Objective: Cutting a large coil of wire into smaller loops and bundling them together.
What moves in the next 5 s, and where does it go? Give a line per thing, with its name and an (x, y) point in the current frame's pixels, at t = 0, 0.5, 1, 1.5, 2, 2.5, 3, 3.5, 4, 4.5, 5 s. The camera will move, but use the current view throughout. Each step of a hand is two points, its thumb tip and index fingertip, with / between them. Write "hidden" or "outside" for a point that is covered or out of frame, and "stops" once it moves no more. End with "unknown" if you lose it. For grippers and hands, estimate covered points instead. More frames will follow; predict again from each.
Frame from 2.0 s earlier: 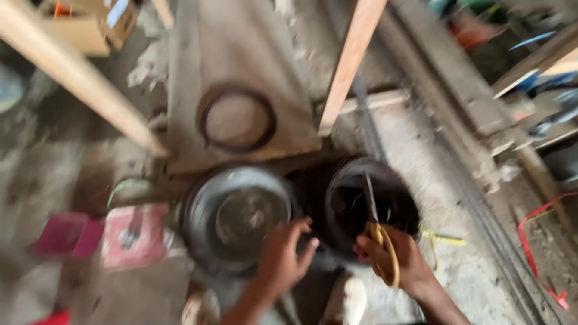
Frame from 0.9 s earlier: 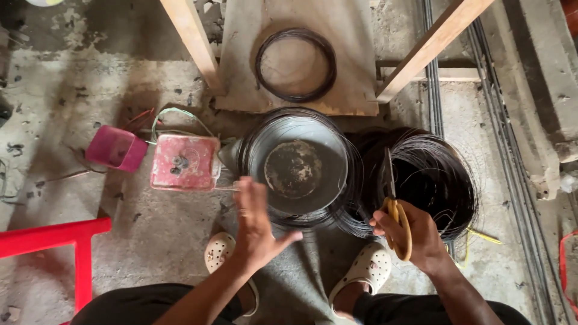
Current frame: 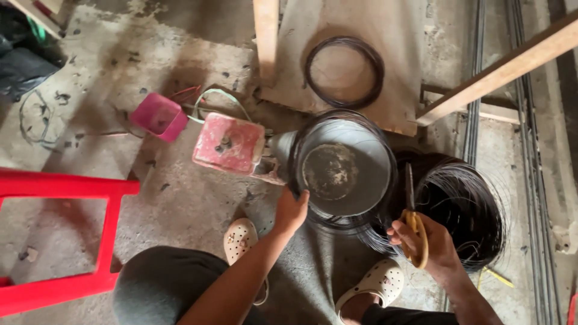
yellow-handled scissors: (412, 215) (401, 213) (401, 213) (419, 214) (496, 226) outside outside outside (378, 278) (317, 247) (348, 260)
loose medium coil of dark wire: (344, 172) (347, 168) (351, 164) (347, 160) (399, 177) (439, 188) (451, 209) (471, 187) (425, 113) (398, 115) (409, 139)
left hand: (305, 191)/(301, 188) (317, 191)/(295, 175) (325, 187)/(320, 180) (337, 172)/(332, 174) (398, 178)/(387, 185) (428, 203)/(411, 204) (420, 224)/(398, 230) (416, 202)/(406, 214) (376, 159)/(368, 156) (355, 153)/(356, 147) (354, 166)/(348, 159)
right hand: (395, 225)/(394, 224) (395, 214)/(396, 218) (394, 213)/(395, 216) (403, 212)/(402, 217) (442, 224)/(432, 230) (486, 240)/(466, 237) (496, 261)/(484, 260) (535, 315)/(525, 322) (345, 275)/(355, 271) (310, 251)/(310, 236) (361, 308)/(355, 302)

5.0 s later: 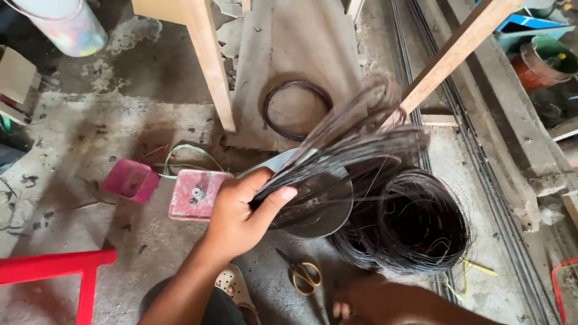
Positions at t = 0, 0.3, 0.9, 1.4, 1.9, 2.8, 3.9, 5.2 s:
loose medium coil of dark wire: (339, 158) (345, 171) (351, 193) (344, 194) (340, 196) (345, 193) (335, 201) (313, 211)
left hand: (289, 190)/(287, 185) (301, 193)/(281, 201) (298, 214)/(293, 214) (276, 220)/(259, 120) (354, 186)/(346, 147) (333, 171)/(343, 123) (333, 185)/(334, 131) (293, 193)/(265, 184)
right hand: outside/(340, 321) (459, 318)/(462, 254) (401, 193)/(401, 133) (397, 173)/(394, 147) (354, 180)/(351, 155) (350, 179)/(340, 132) (336, 179)/(324, 156) (352, 217)/(344, 177)

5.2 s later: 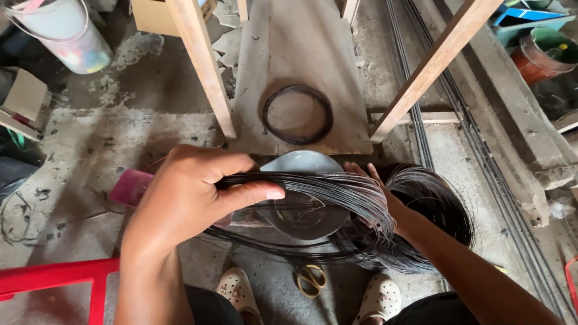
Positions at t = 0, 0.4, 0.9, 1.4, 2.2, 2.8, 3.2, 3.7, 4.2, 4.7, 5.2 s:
loose medium coil of dark wire: (298, 212) (300, 216) (267, 196) (314, 185) (331, 182) (307, 180) (309, 156) (311, 163) (310, 143) (329, 174) (327, 182)
left hand: (277, 196)/(252, 188) (274, 201)/(265, 186) (274, 178)/(253, 165) (362, 147)/(317, 149) (348, 160)/(337, 93) (317, 162)/(305, 124) (306, 144)/(312, 119) (297, 138)/(307, 114) (296, 122)/(308, 97) (316, 144)/(329, 121) (323, 150)/(326, 138)
right hand: (351, 219)/(341, 179) (346, 186)/(337, 171) (382, 170)/(387, 160) (419, 141)/(405, 134) (414, 147)/(407, 140) (368, 163)/(355, 147) (346, 171)/(338, 160) (361, 177)/(352, 164) (367, 210)/(352, 197) (341, 201)/(336, 211) (358, 167)/(344, 165)

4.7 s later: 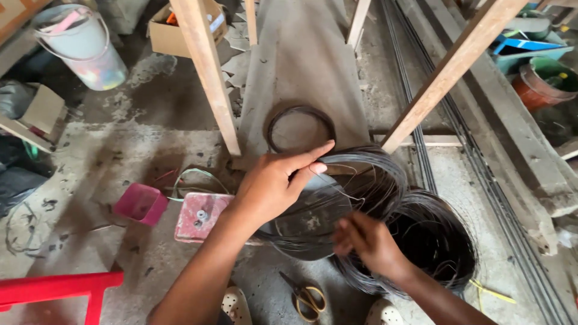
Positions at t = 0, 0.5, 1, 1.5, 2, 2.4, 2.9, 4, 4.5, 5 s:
loose medium coil of dark wire: (330, 197) (328, 204) (337, 207) (345, 210) (343, 214) (346, 216) (342, 213) (278, 157) (265, 169) (278, 193)
left hand: (318, 167)/(331, 144) (324, 173)/(328, 161) (335, 178)/(331, 168) (354, 202)/(331, 181) (349, 199)/(330, 184) (355, 201)/(334, 185) (342, 197)/(324, 180) (251, 136)/(243, 144) (233, 143)/(228, 149) (260, 164)/(257, 146)
right hand: (343, 224)/(338, 234) (359, 190)/(346, 187) (331, 201)/(328, 181) (323, 203)/(333, 170) (327, 203)/(341, 168) (330, 203)/(349, 166) (329, 198)/(326, 189) (392, 243)/(377, 241) (474, 181)/(470, 177) unknown

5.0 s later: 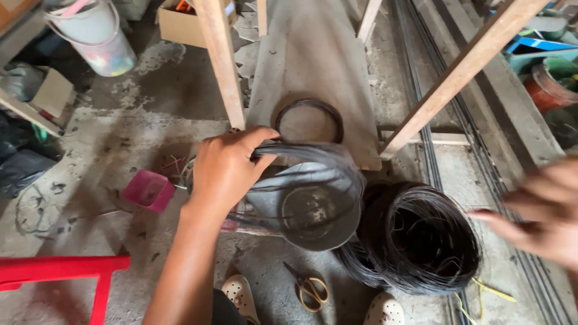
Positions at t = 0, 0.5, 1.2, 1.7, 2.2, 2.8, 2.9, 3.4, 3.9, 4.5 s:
loose medium coil of dark wire: (291, 185) (295, 200) (301, 191) (317, 193) (326, 195) (336, 168) (331, 165) (301, 155) (265, 133) (262, 135)
left hand: (274, 155)/(272, 137) (275, 160)/(276, 158) (331, 199)/(294, 153) (336, 185)/(310, 145) (331, 158)/(306, 147) (367, 207)/(368, 178) (375, 188)/(385, 180) (299, 139)/(312, 158) (228, 126)/(250, 140) (264, 127)/(280, 143)

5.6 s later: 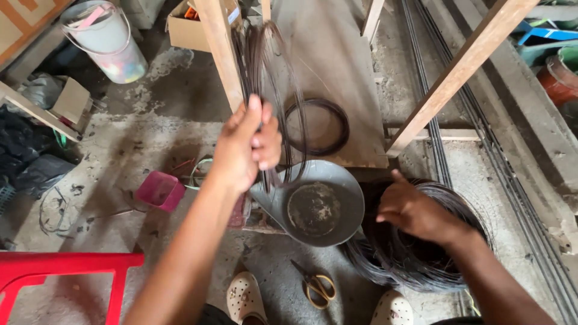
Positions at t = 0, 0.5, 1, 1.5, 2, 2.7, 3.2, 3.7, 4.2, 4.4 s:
loose medium coil of dark wire: (266, 108) (276, 126) (313, 159) (332, 173) (355, 181) (361, 198) (354, 188) (353, 186) (357, 187) (363, 195)
left hand: (254, 99)/(268, 120) (260, 99)/(268, 117) (322, 160)/(325, 176) (333, 176)/(339, 194) (352, 193)/(351, 214) (334, 222)/(323, 224) (313, 189)/(305, 198) (297, 178)/(286, 187) (305, 177)/(298, 167) (315, 181)/(311, 163)
right hand: (376, 221)/(379, 221) (380, 230)/(373, 237) (351, 212)/(342, 217) (345, 194)/(341, 194) (374, 205)/(383, 166) (410, 175)/(407, 150) (409, 159)/(414, 172) (409, 160)/(425, 142) (407, 165)/(415, 142) (394, 173)/(399, 147)

